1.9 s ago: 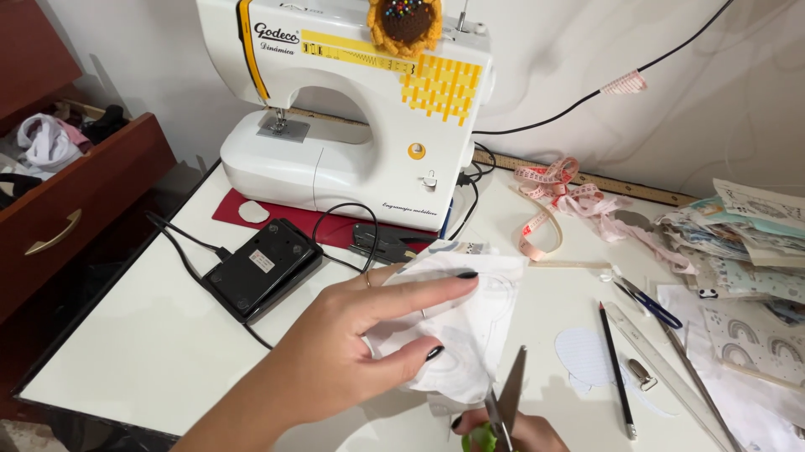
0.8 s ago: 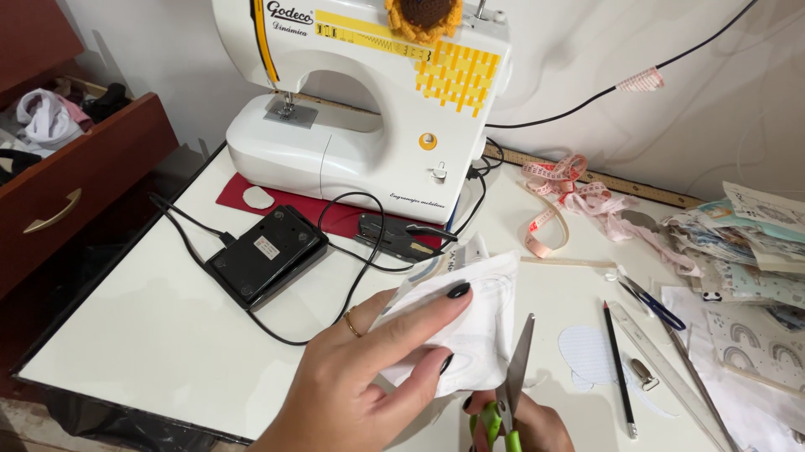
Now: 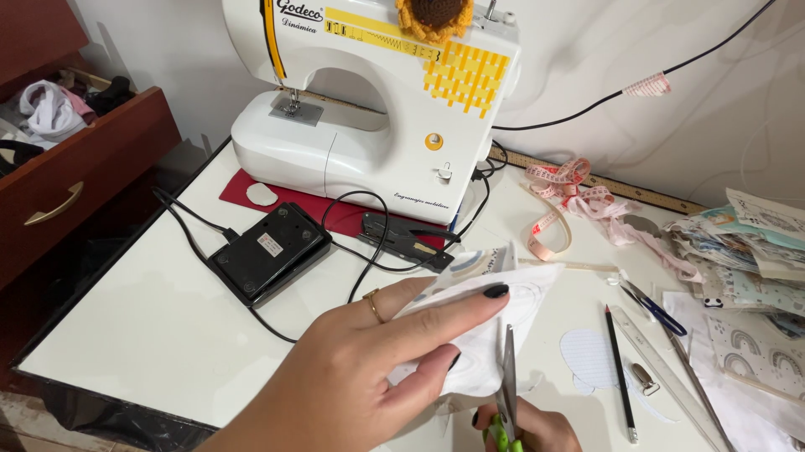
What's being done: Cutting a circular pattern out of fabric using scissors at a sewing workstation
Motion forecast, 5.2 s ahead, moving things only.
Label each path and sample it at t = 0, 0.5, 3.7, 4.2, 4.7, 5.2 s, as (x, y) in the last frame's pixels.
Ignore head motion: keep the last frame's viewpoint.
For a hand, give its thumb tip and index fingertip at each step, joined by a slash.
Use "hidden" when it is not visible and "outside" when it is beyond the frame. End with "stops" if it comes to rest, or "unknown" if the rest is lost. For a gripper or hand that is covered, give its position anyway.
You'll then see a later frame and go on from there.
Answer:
green-handled scissors: (506, 408) (504, 411) outside stops
white fabric with pinned round pattern: (475, 333) (478, 339) hidden hidden (549, 231) (545, 253)
rainbow-print fabric with beige ribbon: (758, 353) (758, 353) outside outside outside outside
right hand: (481, 446)/(477, 430) (486, 445)/(483, 439) (748, 400)/(736, 367) outside outside outside

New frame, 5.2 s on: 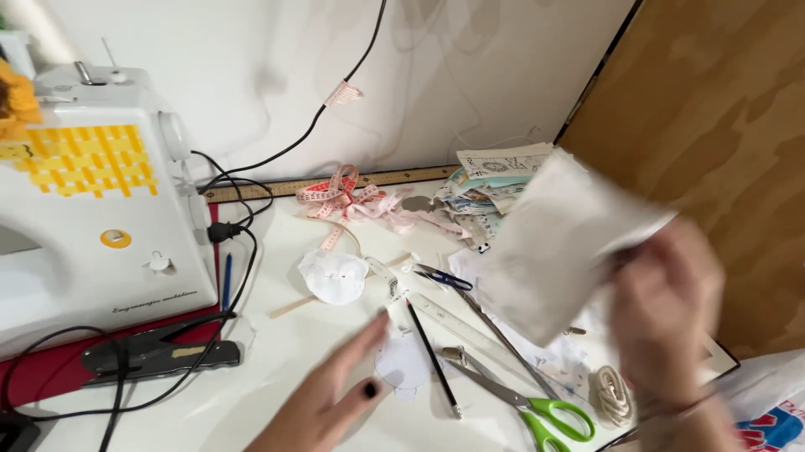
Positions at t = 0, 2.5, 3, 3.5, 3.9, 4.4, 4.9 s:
rainbow-print fabric with beige ribbon: (566, 245) outside outside outside outside outside outside
right hand: (633, 249)/(621, 229) outside outside outside outside (523, 350)/(505, 328) (543, 346)/(521, 316)

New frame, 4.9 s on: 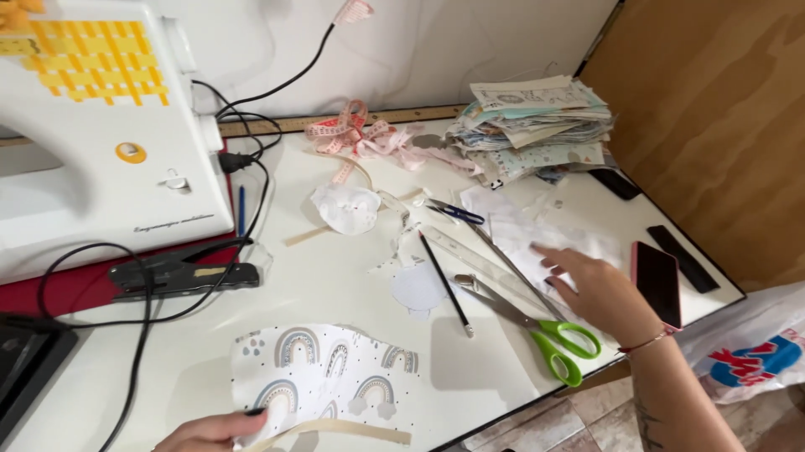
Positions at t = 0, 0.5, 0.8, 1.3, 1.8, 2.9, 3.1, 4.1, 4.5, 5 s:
rainbow-print fabric with beige ribbon: (324, 379) (301, 425) (301, 408) (294, 382) (301, 379) (296, 388) (291, 399) (302, 397) stops
dark blue thread snips: (455, 211) (438, 222) (452, 196) outside outside outside outside outside outside outside
left hand: (246, 447)/(262, 420) outside outside outside outside outside outside outside outside outside
right hand: (554, 280)/(533, 252) (457, 230)/(450, 221) (469, 207)/(461, 196) (348, 428)/(349, 392) (345, 428)/(343, 399) (363, 423)/(345, 395) (349, 429)/(351, 392) (352, 432)/(349, 407) (364, 433)/(355, 400) (359, 438)/(342, 412)

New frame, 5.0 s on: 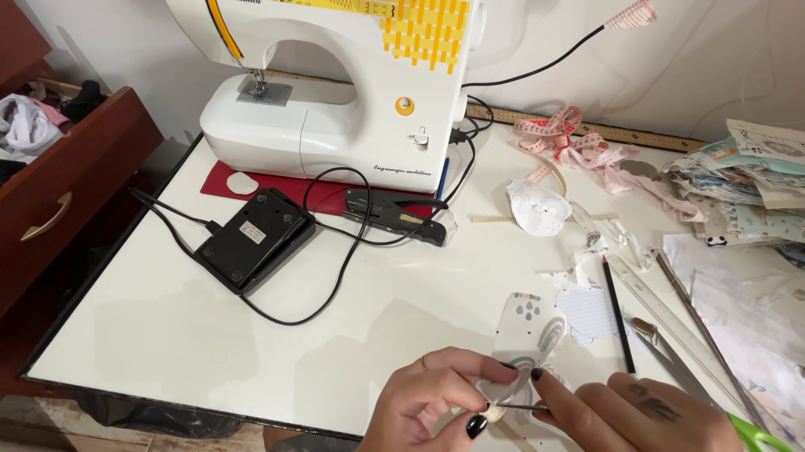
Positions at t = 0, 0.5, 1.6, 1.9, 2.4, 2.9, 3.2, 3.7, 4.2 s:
rainbow-print fabric with beige ribbon: (528, 352) (536, 368) (535, 373) (534, 362) (533, 340) (524, 270) (520, 264) (523, 271) (525, 272)
dark blue thread snips: (533, 408) (594, 358) (622, 331) (619, 341) (604, 316) (618, 286) (534, 274) (513, 288) (511, 287)
left hand: (485, 415)/(485, 423) (483, 419)/(483, 429) (475, 431)/(495, 405) (473, 373)/(491, 374) (465, 378)/(499, 370) (480, 280)/(524, 265) (495, 286)/(513, 253) (490, 308)/(513, 275) (491, 312)/(512, 278)
right hand: (553, 411)/(543, 381) (572, 380)/(582, 346) (556, 332)/(596, 339) (555, 333)/(597, 344) (547, 306)/(591, 322) (616, 300)/(619, 258) (537, 282)/(549, 263) (531, 285)/(528, 281) (537, 284)/(524, 281)

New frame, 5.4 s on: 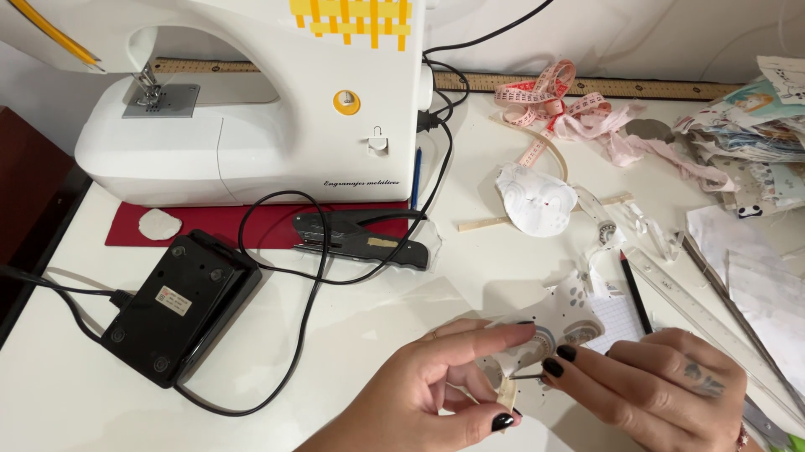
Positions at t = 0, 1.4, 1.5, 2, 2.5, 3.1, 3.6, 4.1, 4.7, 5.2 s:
rainbow-print fabric with beige ribbon: (547, 339) (553, 340) (554, 339) (555, 344) (561, 358) (559, 364) (536, 350) (539, 342) stops
dark blue thread snips: (533, 375) (544, 383) (549, 384) (535, 390) (616, 326) (642, 336) (550, 381) (527, 380) (520, 386) (543, 388)
left hand: (511, 420)/(535, 335) (510, 449)/(528, 313) (510, 448)/(523, 310) outside/(525, 315) outside/(533, 331) (494, 403)/(539, 396) (499, 399)/(530, 338) (501, 404)/(534, 339) (503, 409)/(540, 342) (502, 423)/(534, 326)
right hand: (600, 394)/(550, 364) (591, 402)/(563, 371) (583, 394)/(567, 370) (589, 401)/(555, 380) (585, 341)/(609, 320) (596, 318)/(630, 325) (552, 391)/(561, 365) (552, 372)/(540, 370) (571, 402)/(536, 373) (560, 380)/(552, 376)

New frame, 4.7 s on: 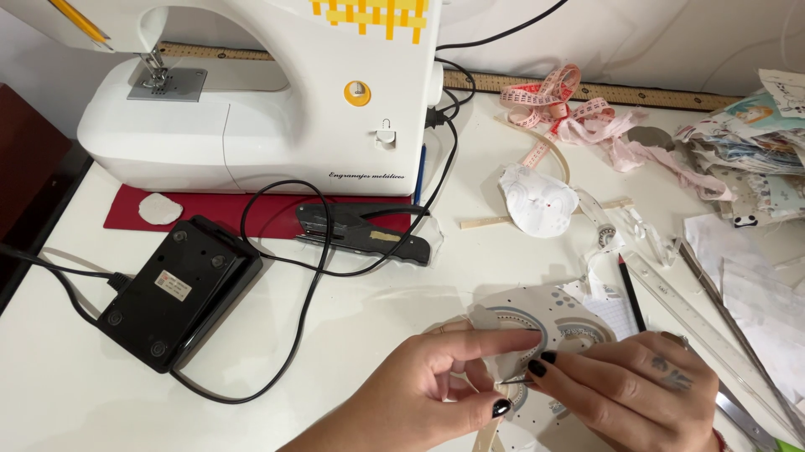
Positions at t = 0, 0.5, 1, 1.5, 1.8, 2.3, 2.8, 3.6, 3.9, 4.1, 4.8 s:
rainbow-print fabric with beige ribbon: (543, 342) (542, 339) (544, 340) (544, 336) (545, 337) (533, 333) (537, 335) (557, 367) (538, 355) (534, 347) (532, 335)
dark blue thread snips: (519, 380) (542, 383) (528, 388) (533, 387) (531, 389) (532, 385) (539, 382) (648, 339) (636, 317) (597, 370) (532, 377)
left hand: (501, 403)/(540, 339) (500, 417)/(534, 323) (503, 426)/(535, 324) (498, 426)/(533, 312) (506, 431)/(538, 317) (499, 441)/(525, 300) (498, 444)/(525, 304) (500, 411)/(538, 393) (500, 393)/(533, 368) (503, 386)/(527, 338) (505, 401)/(535, 344)
right hand: (570, 397)/(536, 369) (559, 376)/(551, 372) (552, 392)/(543, 372) (544, 380)/(550, 371) (552, 401)/(547, 376) (559, 376)/(550, 373) (560, 383)/(566, 368) (576, 347)/(629, 336) (604, 335)/(629, 291) (583, 376)/(609, 334) (544, 384)/(557, 377)

